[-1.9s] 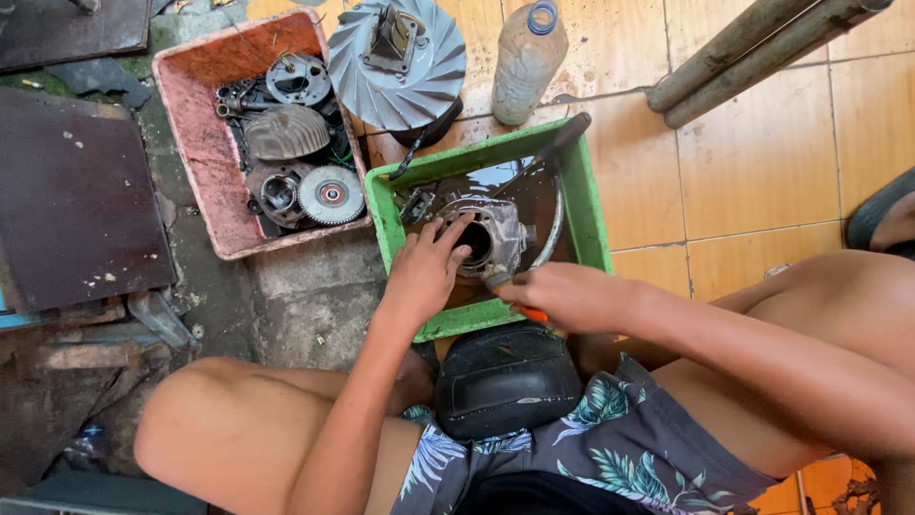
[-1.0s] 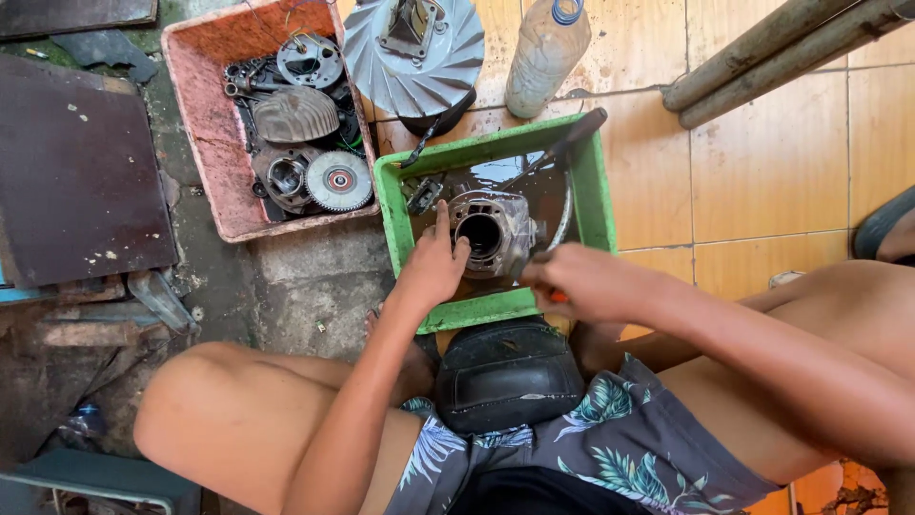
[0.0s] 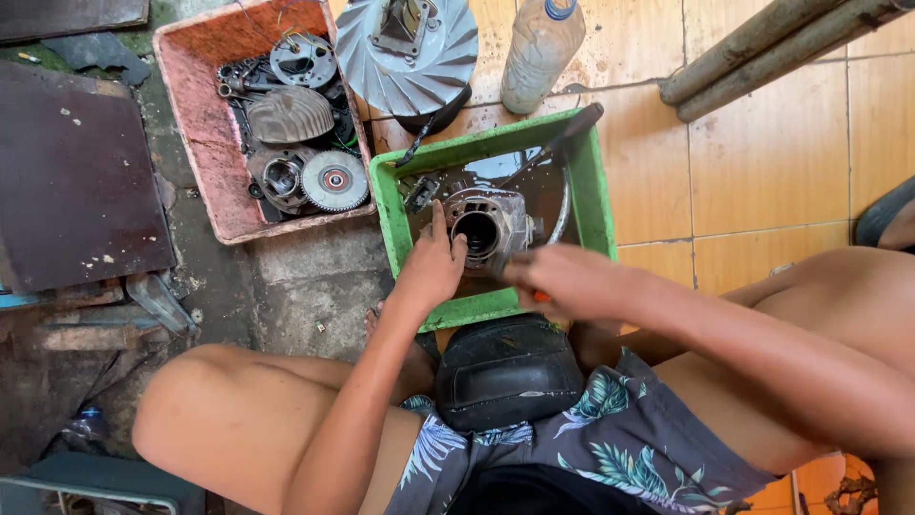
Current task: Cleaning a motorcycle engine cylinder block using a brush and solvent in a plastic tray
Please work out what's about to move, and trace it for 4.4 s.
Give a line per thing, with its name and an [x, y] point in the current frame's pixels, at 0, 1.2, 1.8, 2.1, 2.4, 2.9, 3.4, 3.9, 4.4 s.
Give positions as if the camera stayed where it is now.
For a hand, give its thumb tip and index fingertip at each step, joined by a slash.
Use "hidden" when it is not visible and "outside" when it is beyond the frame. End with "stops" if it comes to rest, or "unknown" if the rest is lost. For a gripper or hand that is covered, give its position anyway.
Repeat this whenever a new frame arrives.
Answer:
orange-handled cleaning brush: [526, 283] [494, 283] [486, 284] [474, 277] [458, 267] [441, 217] [433, 222] [441, 165] [471, 167]
grey metal engine cylinder block: [483, 230] [483, 231] [467, 241] [467, 241] [467, 241] [467, 241] [462, 246] [473, 233] [480, 232]
left hand: [457, 234]/[436, 204] [458, 226]/[431, 210] [428, 262]/[411, 237] [428, 275]/[415, 246] [434, 311]/[431, 293] [522, 313]/[523, 288] [526, 294]/[525, 251] [533, 291]/[496, 234] [524, 284]/[490, 229]
right hand: [527, 299]/[528, 299] [484, 291]/[501, 285] [485, 283]/[505, 284] [466, 286]/[486, 284] [445, 280]/[469, 275] [425, 223]/[430, 229] [424, 231]/[438, 231] [428, 177]/[439, 176] [457, 182]/[463, 178]

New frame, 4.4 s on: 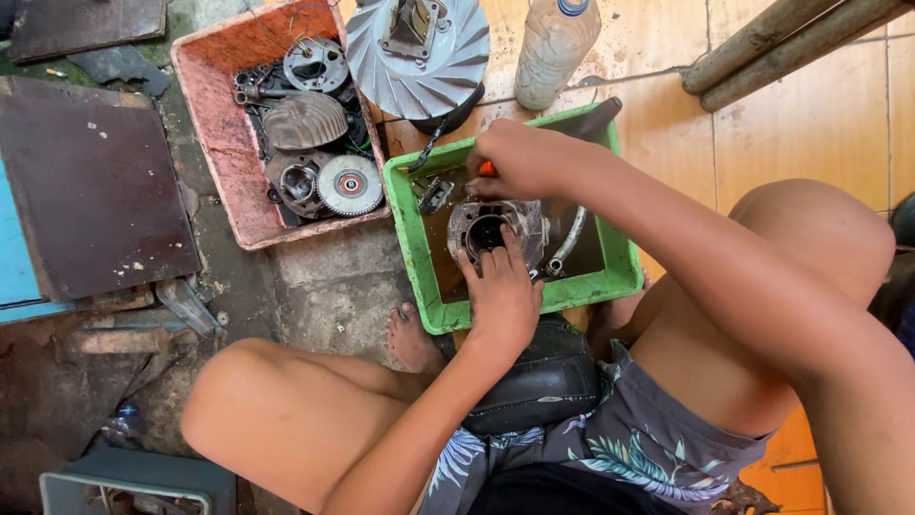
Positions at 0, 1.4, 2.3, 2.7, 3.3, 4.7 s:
orange-handled cleaning brush: [483, 170] [485, 185] [477, 194] [459, 202] [484, 203] [564, 198]
right hand: [470, 186]/[476, 181] [492, 193]/[501, 194] [490, 195]/[502, 194] [458, 213]/[473, 203] [483, 206]/[503, 206] [552, 203]/[555, 209]

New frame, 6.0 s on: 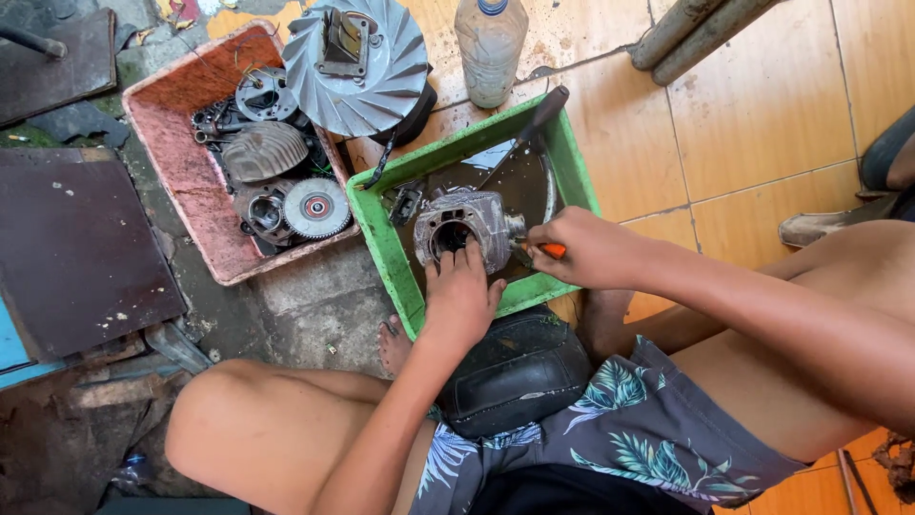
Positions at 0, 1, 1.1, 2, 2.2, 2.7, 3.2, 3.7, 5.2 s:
orange-handled cleaning brush: [543, 248] [545, 272] [542, 272] [560, 179] [552, 179] [554, 172] [536, 193] [524, 248] [520, 220]
left hand: [503, 283]/[470, 241] [480, 248]/[466, 243] [480, 248]/[466, 242] [482, 230]/[458, 210] [478, 232]/[459, 218] [479, 232]/[459, 218] [454, 216]/[447, 210] [455, 214]/[436, 206] [454, 213]/[438, 209]
right hand: [533, 258]/[543, 262] [543, 280]/[550, 282] [544, 283]/[551, 282] [552, 177]/[548, 187] [544, 177]/[541, 184] [547, 164]/[541, 174] [520, 195]/[514, 200] [511, 256]/[501, 244] [499, 224]/[514, 218]

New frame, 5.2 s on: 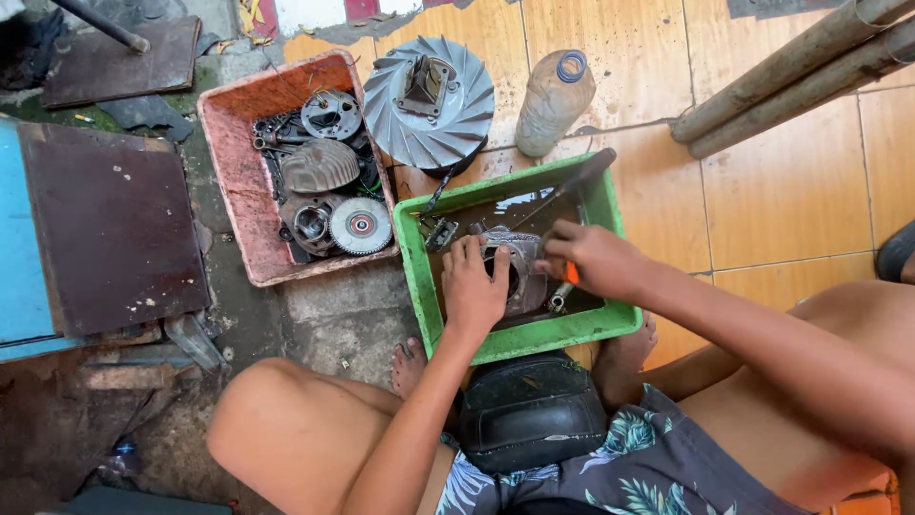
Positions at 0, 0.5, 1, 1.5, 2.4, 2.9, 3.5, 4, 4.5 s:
orange-handled cleaning brush: [563, 266] [543, 331] [553, 280] [542, 321] [573, 282] [549, 328] [543, 255] [565, 238] [562, 287]
right hand: [543, 267]/[558, 263] [523, 336]/[529, 330] [533, 280]/[546, 277] [521, 324]/[531, 324] [553, 280]/[563, 274] [533, 336]/[543, 329] [519, 265]/[531, 262] [545, 242]/[560, 243] [539, 291]/[552, 290]

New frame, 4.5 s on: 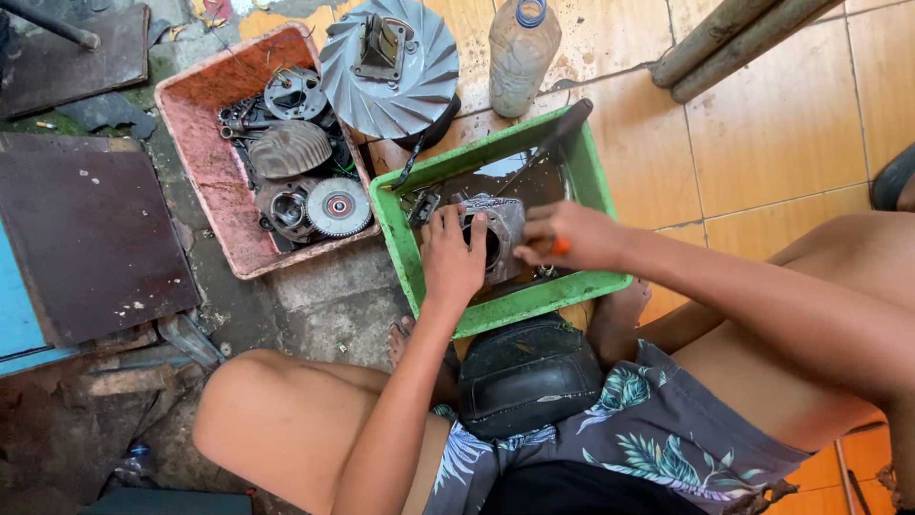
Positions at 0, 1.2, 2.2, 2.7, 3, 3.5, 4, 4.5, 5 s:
orange-handled cleaning brush: [545, 248] [548, 244] [560, 245] [554, 259] [555, 237] [555, 255] [564, 209] [565, 194] [532, 215]
right hand: [521, 254]/[534, 252] [531, 250]/[544, 245] [540, 259]/[551, 237] [537, 270]/[560, 265] [543, 249]/[558, 240] [547, 271]/[567, 273] [546, 222]/[564, 235] [538, 198]/[552, 213] [519, 232]/[532, 238]

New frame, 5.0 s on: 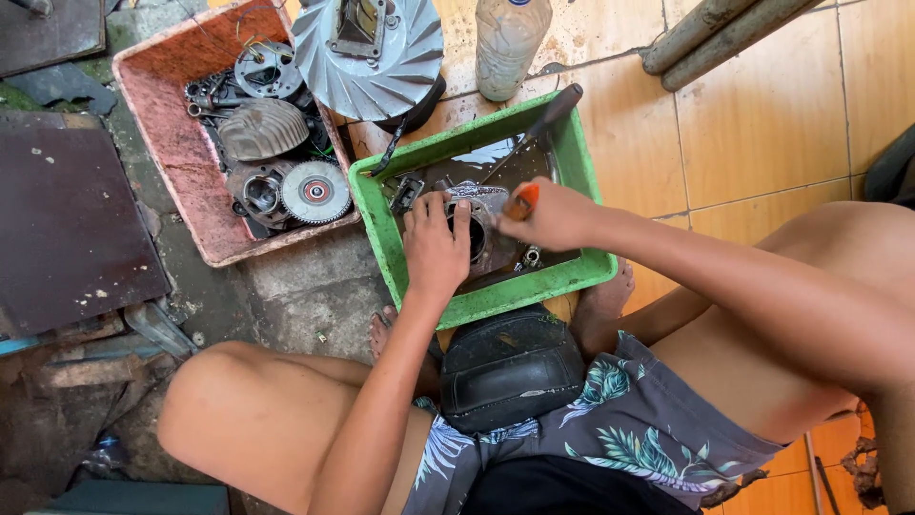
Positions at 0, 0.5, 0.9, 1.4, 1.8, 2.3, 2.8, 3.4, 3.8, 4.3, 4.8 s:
orange-handled cleaning brush: [519, 205] [515, 202] [524, 173] [511, 238] [509, 265] [520, 268] [524, 235] [529, 188] [515, 191] [513, 163] [512, 156]
left hand: [461, 205]/[446, 201] [456, 202]/[449, 201] [455, 201]/[449, 201] [456, 201]/[444, 197] [438, 197]/[434, 195] [439, 196]/[437, 192] [443, 198]/[436, 192] [443, 200]/[437, 193] [443, 198]/[437, 192] [492, 243]/[427, 187] [491, 251]/[415, 197]
right hand: [505, 222]/[518, 228] [503, 229]/[531, 229] [494, 188]/[505, 180] [494, 262]/[524, 258] [493, 277]/[507, 276] [507, 269]/[519, 265] [507, 240]/[518, 232] [502, 195]/[531, 200] [497, 213]/[514, 221] [490, 184]/[513, 194] [488, 186]/[506, 196]

